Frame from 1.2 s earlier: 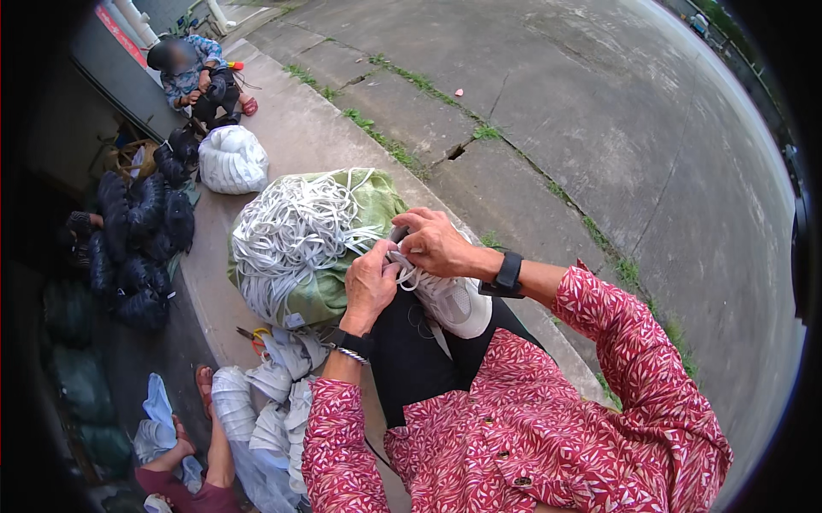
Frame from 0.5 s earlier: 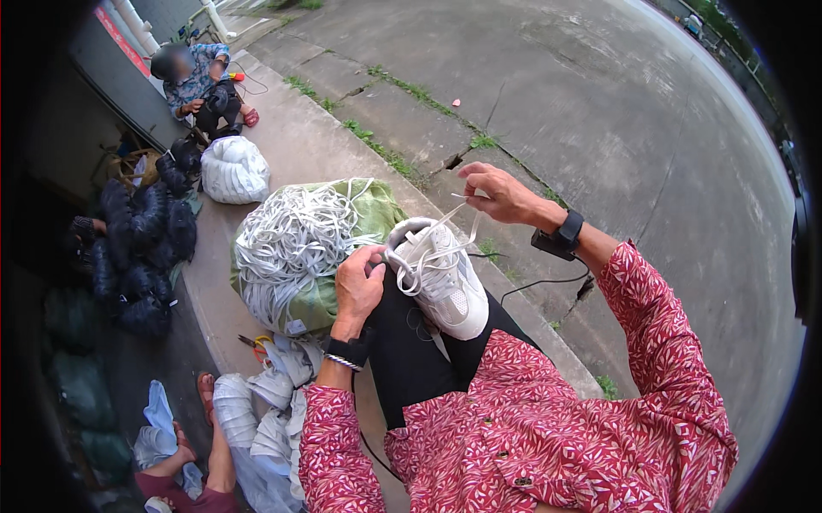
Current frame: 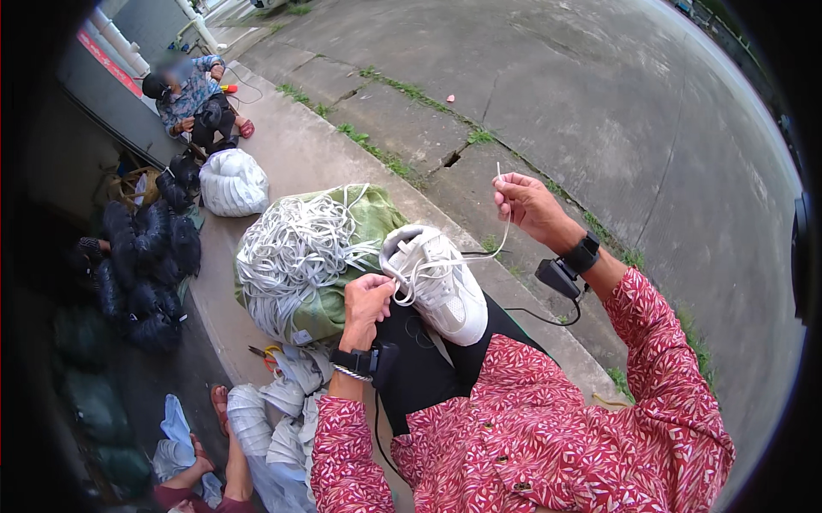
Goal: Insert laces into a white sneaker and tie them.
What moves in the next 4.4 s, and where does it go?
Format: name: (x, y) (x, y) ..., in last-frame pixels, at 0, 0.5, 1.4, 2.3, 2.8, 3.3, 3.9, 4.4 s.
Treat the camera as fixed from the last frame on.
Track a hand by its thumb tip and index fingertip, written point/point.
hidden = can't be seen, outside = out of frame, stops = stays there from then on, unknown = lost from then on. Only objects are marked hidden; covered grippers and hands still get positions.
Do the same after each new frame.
white sneaker: (434, 283) (437, 281) (443, 288) (438, 284) (433, 282) (442, 266) (453, 267) (460, 256)
white shoelace: (428, 269) (423, 270) (429, 272) (416, 269) (417, 267) (441, 236) (455, 241) (468, 230)
left hand: (394, 281)/(394, 286) (358, 273)/(367, 279) (415, 258)/(419, 247) (343, 304)/(344, 305) (381, 292)/(387, 283) (375, 298)/(380, 290) (412, 284)/(424, 286) (435, 289)/(451, 299)
right hand: (499, 183)/(497, 186) (453, 241)/(451, 249) (438, 253)/(443, 249) (427, 245)/(423, 242) (432, 219)/(431, 218) (437, 221)/(426, 212) (449, 208)/(429, 204) (470, 227)/(457, 214)

